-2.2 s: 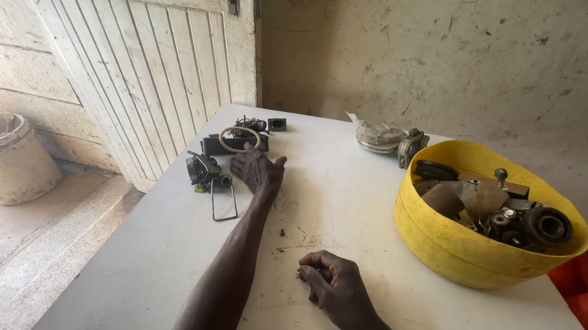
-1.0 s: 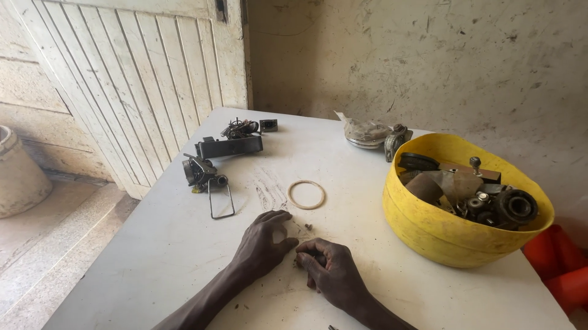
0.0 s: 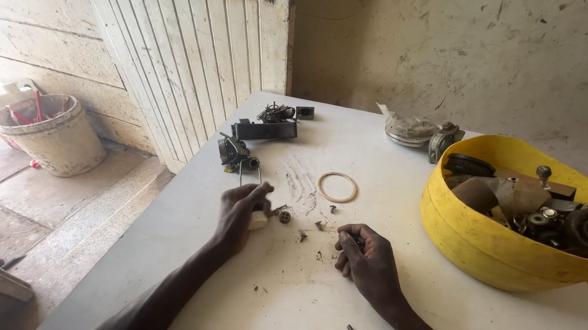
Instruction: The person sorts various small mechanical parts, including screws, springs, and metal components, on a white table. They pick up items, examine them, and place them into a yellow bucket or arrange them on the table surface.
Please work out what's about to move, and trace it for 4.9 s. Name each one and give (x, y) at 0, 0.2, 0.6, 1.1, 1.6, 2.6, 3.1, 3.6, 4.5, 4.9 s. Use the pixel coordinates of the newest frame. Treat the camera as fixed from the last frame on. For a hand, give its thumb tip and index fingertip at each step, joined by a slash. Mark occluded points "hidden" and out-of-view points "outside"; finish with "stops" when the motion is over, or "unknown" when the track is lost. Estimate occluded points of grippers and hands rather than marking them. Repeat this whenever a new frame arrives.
white plastic cap: (257, 220) (249, 233) stops
short silver screw: (333, 208) (333, 208) (333, 208) (341, 214) (367, 194) hidden hidden hidden hidden hidden
small dark screw: (319, 225) (319, 225) (319, 225) (319, 225) (319, 225) (371, 209) hidden hidden hidden hidden
left hand: (269, 186)/(271, 206) (259, 198)/(262, 215) (268, 210)/(271, 202) (270, 213)/(274, 204) (271, 211)/(275, 206) (272, 212)/(276, 209) (269, 211)/(272, 206) (267, 211)/(273, 205) (287, 232)/(295, 223) (284, 231)/(300, 222)
right hand: (343, 234)/(337, 237) (340, 234)/(338, 240) (357, 220)/(354, 217) (340, 217)/(339, 214) (369, 201)/(363, 211) (369, 200)/(363, 207) (330, 219)/(323, 221) (299, 242)/(298, 235) (330, 212)/(323, 224) (320, 217)/(322, 241)

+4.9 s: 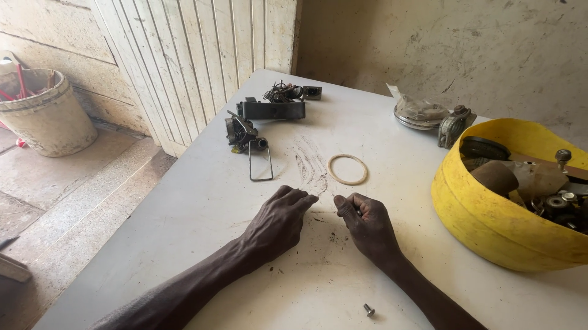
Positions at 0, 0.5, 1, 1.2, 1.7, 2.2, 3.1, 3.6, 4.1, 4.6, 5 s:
small dark bolt: (294, 192) (294, 192) (294, 192) (294, 192) (294, 192) (294, 192) (305, 185) hidden hidden hidden hidden
left hand: (301, 211)/(317, 202) (251, 161)/(262, 159) (296, 194)/(288, 188) (296, 194)/(291, 191) (285, 187)/(286, 188) (292, 171)/(288, 185) (314, 186)/(313, 188) (336, 185)/(335, 185) (380, 219)/(373, 194) (357, 215)/(355, 192) (360, 216)/(358, 195)
right hand: (339, 197)/(339, 221) (338, 201)/(338, 221) (333, 203)/(338, 225) (334, 204)/(339, 225) (332, 204)/(338, 226) (333, 206)/(338, 226) (332, 203)/(337, 221) (354, 194)/(346, 211) (344, 217)/(344, 223) (348, 226)/(334, 219) (411, 160)/(395, 163)

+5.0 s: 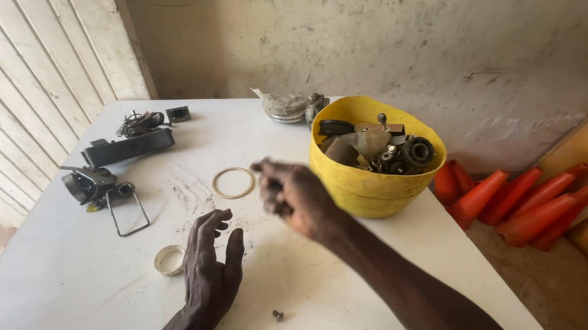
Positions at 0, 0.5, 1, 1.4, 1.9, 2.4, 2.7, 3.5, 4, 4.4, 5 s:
U-shaped wire clip: (128, 213) (128, 213) (128, 213) (128, 213) (128, 213) (128, 213) (128, 213) (128, 213) (130, 246) (110, 278) (106, 283)
dark metal carburetor body: (103, 189) (103, 189) (103, 189) (103, 189) (103, 189) (103, 189) (103, 189) (105, 189) (125, 210) (144, 223) (140, 225)
flat hooked metal plate: (79, 178) (79, 178) (79, 178) (79, 178) (79, 178) (79, 178) (79, 178) (78, 175) (107, 195) (127, 214) (124, 217)
left hand: (236, 235)/(228, 215) (241, 236)/(244, 229) (247, 238)/(249, 234) (248, 238)/(250, 236) (250, 239)/(253, 234) (245, 241)/(248, 237) (243, 242)/(248, 238) (109, 171)/(69, 177) (121, 202)/(113, 190) (128, 218)/(140, 210) (118, 228)/(128, 209)
right hand: (264, 164)/(253, 171) (429, 82)/(423, 80) (369, 95)/(364, 115) (351, 104)/(354, 127) (344, 113)/(346, 128) (339, 107)/(346, 112) (246, 191)/(250, 202) (229, 221)/(237, 233) stops

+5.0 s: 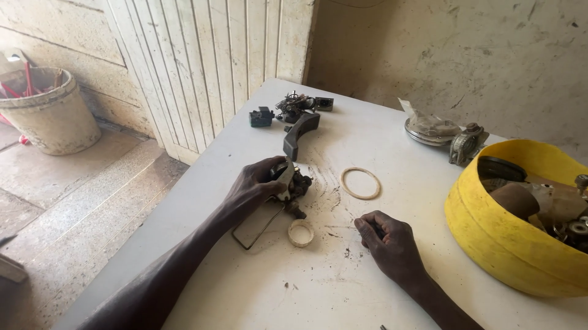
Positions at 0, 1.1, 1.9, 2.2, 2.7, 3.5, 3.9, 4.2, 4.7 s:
U-shaped wire clip: (256, 225) (255, 225) (254, 226) (254, 226) (252, 232) (271, 240) (271, 225) stops
flat hooked metal plate: (285, 179) (287, 180) (287, 178) (289, 177) (287, 180) (291, 180) (265, 166) stops
left hand: (283, 187)/(291, 174) (294, 186)/(299, 163) (292, 185)/(295, 162) (293, 185)/(296, 162) (296, 186)/(293, 164) (295, 191)/(291, 175) (283, 174)/(288, 172) (283, 182)/(289, 173) (283, 181)/(289, 170)
right hand: (358, 222)/(358, 232) (294, 185)/(296, 168) (319, 173)/(315, 176) (317, 176)/(316, 181) (314, 180)/(313, 187) (314, 179)/(311, 188) (314, 178)/(311, 186) (314, 179)/(312, 186) (323, 171)/(320, 177)

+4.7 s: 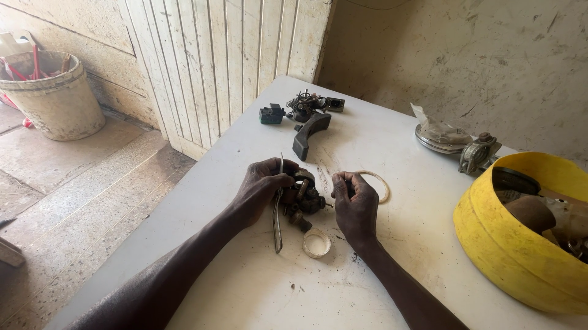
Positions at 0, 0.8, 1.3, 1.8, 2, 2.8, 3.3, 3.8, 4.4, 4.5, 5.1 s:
U-shaped wire clip: (277, 225) (280, 226) (280, 227) (296, 222) (292, 218) (287, 215) (286, 213) (287, 214) (288, 219) (288, 220) (288, 225)
dark metal carburetor body: (305, 201) (296, 208) (297, 210) (298, 209) (295, 207) (298, 203) (298, 203) (298, 203) (302, 204) (301, 204) (310, 210)
round ball bearing: (304, 178) (302, 179) (304, 183) (303, 180) (292, 176) (290, 173) (307, 175) stops
flat hooked metal plate: (281, 166) (284, 167) (289, 167) (284, 165) (270, 163) (268, 160) hidden hidden hidden hidden (255, 186)
short dark metal pin: hidden hidden hidden hidden hidden (326, 185) (325, 191) (327, 195) (327, 197) (326, 196) hidden
left hand: (296, 182)/(301, 172) (298, 184)/(304, 172) (304, 182)/(306, 173) (296, 174)/(292, 168) (299, 167)/(288, 166) (281, 166)/(275, 166) (270, 174)/(276, 176) (271, 168)/(272, 163) (302, 183)/(277, 182) (300, 183)/(279, 183) (313, 188)/(297, 184)
right hand: (336, 175)/(332, 181) (309, 200)/(298, 181) (305, 202)/(309, 187) (299, 199)/(311, 191) (301, 197)/(313, 192) (329, 177)/(327, 190) (326, 181)/(327, 189) (329, 178)/(328, 190) (327, 180)/(327, 193) (327, 180)/(326, 195) (320, 183)/(325, 209)

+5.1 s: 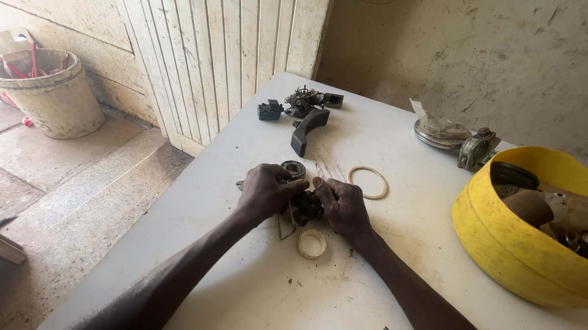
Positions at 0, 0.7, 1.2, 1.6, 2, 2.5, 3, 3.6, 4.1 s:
U-shaped wire clip: (286, 221) (250, 215) (251, 221) hidden hidden hidden hidden hidden hidden
dark metal carburetor body: (307, 205) (311, 202) (310, 201) (311, 200) (312, 200) (315, 198) (325, 197) (331, 200) (332, 199)
left hand: (310, 184)/(294, 179) (296, 185)/(291, 182) (301, 188)/(289, 188) (295, 179)/(286, 170) (292, 193)/(308, 182) (294, 200)/(310, 179) (313, 207)/(317, 179) (315, 206)/(326, 187) (319, 203)/(327, 185)
right hand: (318, 178)/(323, 205) (328, 173)/(331, 202) (328, 173)/(331, 202) (327, 173)/(331, 201) (327, 173)/(331, 200) (337, 169)/(337, 198) (359, 158)/(353, 182) stops

